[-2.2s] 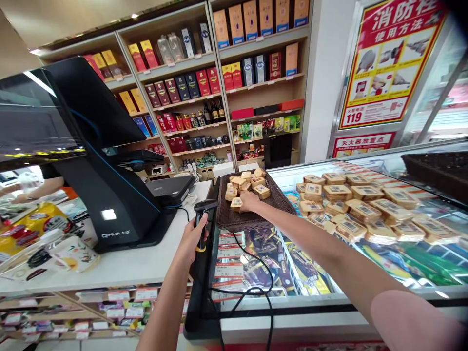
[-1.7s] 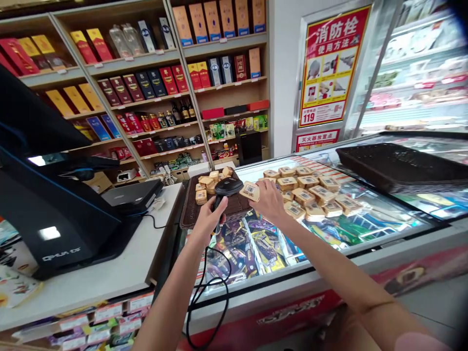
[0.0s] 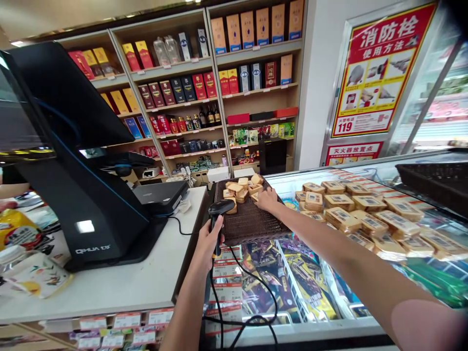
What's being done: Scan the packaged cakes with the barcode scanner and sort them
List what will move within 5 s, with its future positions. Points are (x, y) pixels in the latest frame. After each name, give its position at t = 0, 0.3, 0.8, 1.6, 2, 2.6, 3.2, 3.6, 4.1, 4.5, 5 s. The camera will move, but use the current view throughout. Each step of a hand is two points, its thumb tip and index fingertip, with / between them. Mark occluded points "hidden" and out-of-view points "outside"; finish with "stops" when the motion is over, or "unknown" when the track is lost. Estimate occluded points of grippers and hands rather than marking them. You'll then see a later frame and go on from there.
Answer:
black handheld barcode scanner: (218, 217) (221, 217) (292, 202) (350, 205) (326, 203) (216, 210) (213, 214) (277, 208) (332, 216) (314, 214) (282, 210)
packaged golden cake: (257, 196) (255, 195) (308, 206) (458, 218) (430, 218) (433, 223) (433, 223) (433, 223) (433, 223) (433, 223) hidden
packaged golden cake: (232, 208) (232, 208) (232, 208) (232, 208) (232, 208) (232, 208) (238, 204) (305, 200) (343, 218) (370, 197) (405, 192)
left hand: (223, 216)/(223, 226) (228, 216)/(226, 224) (304, 205)/(292, 219) (371, 214)/(339, 225) (342, 209)/(319, 220) (222, 206)/(223, 219) (219, 210)/(222, 220) (287, 211)/(280, 222) (353, 227)/(326, 236) (334, 224)/(311, 232) (296, 216)/(281, 225)
right hand: (254, 198)/(257, 192) (257, 200)/(259, 190) (318, 216)/(321, 197) (458, 224)/outside (438, 224)/(450, 214) (263, 202)/(263, 193) (239, 204)/(242, 200) (303, 212)/(306, 193) (335, 228)/(344, 209) (368, 200)/(382, 192) (401, 191)/(418, 191)

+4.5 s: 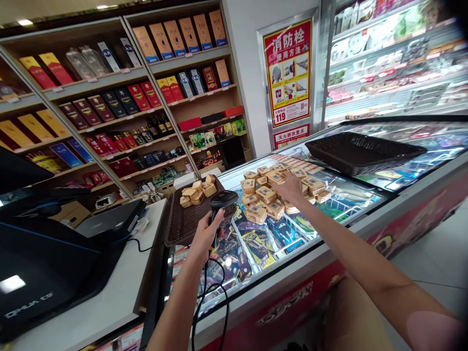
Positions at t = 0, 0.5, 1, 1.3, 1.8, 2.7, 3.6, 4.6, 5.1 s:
black handheld barcode scanner: (219, 206) (204, 209) (168, 215) (149, 222) (151, 224) (231, 199) (164, 217) (169, 219) (216, 212)
packaged golden cake: (276, 178) (297, 169) (296, 174) stops
packaged golden cake: hidden hidden hidden (197, 199) (214, 196) (259, 190) (283, 180) stops
packaged golden cake: hidden hidden hidden hidden hidden (208, 191) (208, 191) (212, 200) (249, 201)
left hand: (226, 210)/(224, 218) (209, 211)/(209, 220) (171, 213)/(176, 222) (153, 220)/(159, 229) (155, 221)/(160, 230) (239, 204)/(234, 214) (168, 215)/(172, 225) (170, 222)/(176, 229) (218, 218)/(216, 229)
right hand: (274, 181)/(283, 173) (293, 170)/(303, 167) (234, 180)/(237, 172) (190, 198)/(191, 193) unknown

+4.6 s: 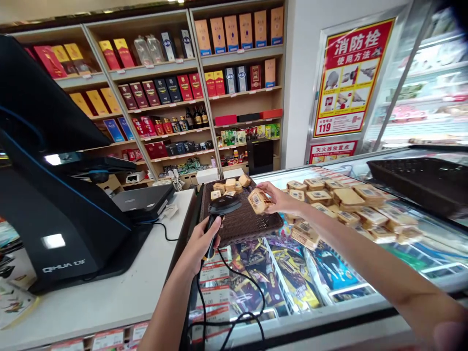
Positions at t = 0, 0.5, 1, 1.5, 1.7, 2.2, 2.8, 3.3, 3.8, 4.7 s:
black handheld barcode scanner: (219, 214) (290, 222) (275, 224) (219, 213) (206, 211) (197, 204) (215, 189) (255, 191) (295, 200) (200, 198)
packaged golden cake: (257, 201) (311, 214) (318, 197) (322, 196) stops
packaged golden cake: hidden hidden hidden hidden hidden (223, 192) (239, 183) (280, 193) (321, 224) (319, 216)
left hand: (224, 218)/(223, 227) (298, 232)/(284, 243) (283, 230)/(270, 241) (227, 211)/(226, 219) (213, 211)/(214, 220) (202, 202)/(202, 213) (222, 186)/(219, 197) (267, 188)/(257, 200) (309, 202)/(293, 213) (208, 195)/(206, 206)
right hand: (262, 213)/(255, 190) (322, 230)/(311, 200) (319, 198)/(320, 188) (279, 199)/(280, 189) (249, 202)/(251, 193) (222, 194)/(223, 188) (237, 180)/(237, 177) (277, 201)/(282, 186) (320, 234)/(330, 225) (227, 199)/(229, 193)

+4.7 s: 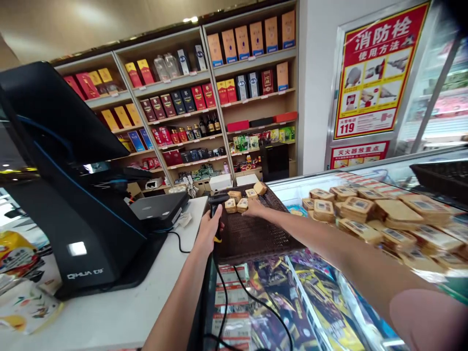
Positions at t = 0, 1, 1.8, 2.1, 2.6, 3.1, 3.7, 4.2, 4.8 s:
black handheld barcode scanner: (216, 208) (243, 209) (282, 207) (288, 210) (241, 208) (195, 218) (207, 215) (268, 210) (236, 211)
packaged golden cake: (243, 205) (264, 199) (389, 225) (405, 281) (397, 296) stops
packaged golden cake: (230, 205) (230, 205) (230, 205) (230, 205) (230, 205) (230, 205) (248, 198) (293, 195) (437, 254)
left hand: (224, 204)/(222, 216) (254, 210)/(247, 221) (300, 209)/(281, 219) (307, 211)/(286, 220) (252, 204)/(246, 215) (202, 214)/(202, 223) (216, 215)/(215, 225) (284, 218)/(271, 228) (250, 214)/(241, 223)
right hand: (243, 207)/(245, 201) (270, 209)/(272, 194) (396, 239)/(410, 226) (430, 300)/(418, 267) (336, 264)/(322, 240) (228, 208)/(231, 203) (251, 208)/(250, 195) (294, 206)/(294, 190) (440, 269)/(439, 246)

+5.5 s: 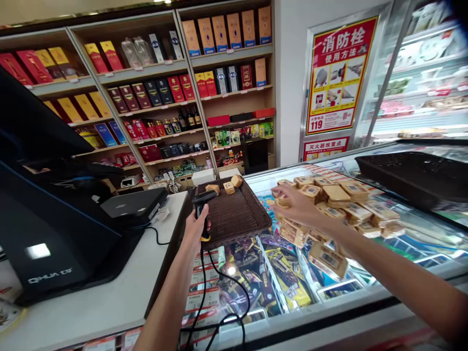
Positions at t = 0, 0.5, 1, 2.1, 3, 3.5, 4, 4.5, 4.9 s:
black handheld barcode scanner: (202, 208) (198, 208) (198, 203) (252, 220) (201, 208) (185, 207) (191, 206) (225, 201) (267, 206)
packaged golden cake: (236, 180) (233, 183) (235, 180) (299, 206) hidden hidden hidden hidden hidden
packaged golden cake: (229, 187) (229, 187) (229, 187) (229, 187) (229, 187) (226, 188) (228, 192) (243, 191) (294, 197)
left hand: (210, 205)/(207, 214) (204, 203)/(205, 213) (206, 201)/(204, 211) (263, 230)/(254, 239) (210, 207)/(207, 217) (193, 206)/(192, 216) (199, 205)/(197, 214) (237, 202)/(229, 210) (284, 214)/(268, 223)
right hand: (272, 206)/(271, 192) (229, 187)/(230, 182) (231, 177)/(232, 177) (312, 201)/(302, 203) (277, 212)/(272, 203) (223, 192)/(227, 188) (228, 192)/(232, 188) (248, 201)/(248, 190) (299, 212)/(304, 195)

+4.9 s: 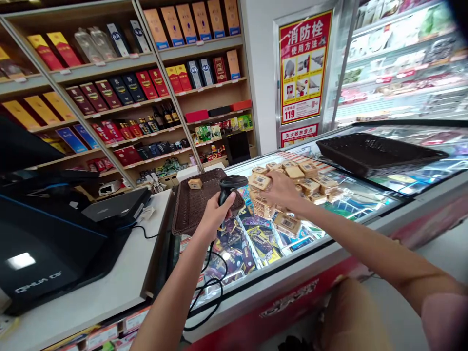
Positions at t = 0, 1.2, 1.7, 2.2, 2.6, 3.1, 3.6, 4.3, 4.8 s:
black handheld barcode scanner: (228, 189) (222, 195) (161, 201) (160, 204) (167, 200) (225, 186) (246, 186) (228, 196) (220, 199)
packaged golden cake: (260, 181) (309, 200) hidden hidden hidden hidden hidden hidden hidden
packaged golden cake: (195, 183) (195, 183) (195, 183) (198, 184) (201, 186) (251, 180) (281, 179) (293, 190) (291, 192)
left hand: (239, 193)/(232, 202) (230, 199)/(225, 207) (169, 196)/(168, 206) (165, 200)/(167, 208) (175, 199)/(176, 206) (232, 193)/(227, 202) (255, 193)/(246, 203) (236, 199)/(232, 208) (226, 201)/(226, 208)
right hand: (261, 192)/(265, 178) (304, 204)/(315, 193) (204, 193)/(206, 185) unknown

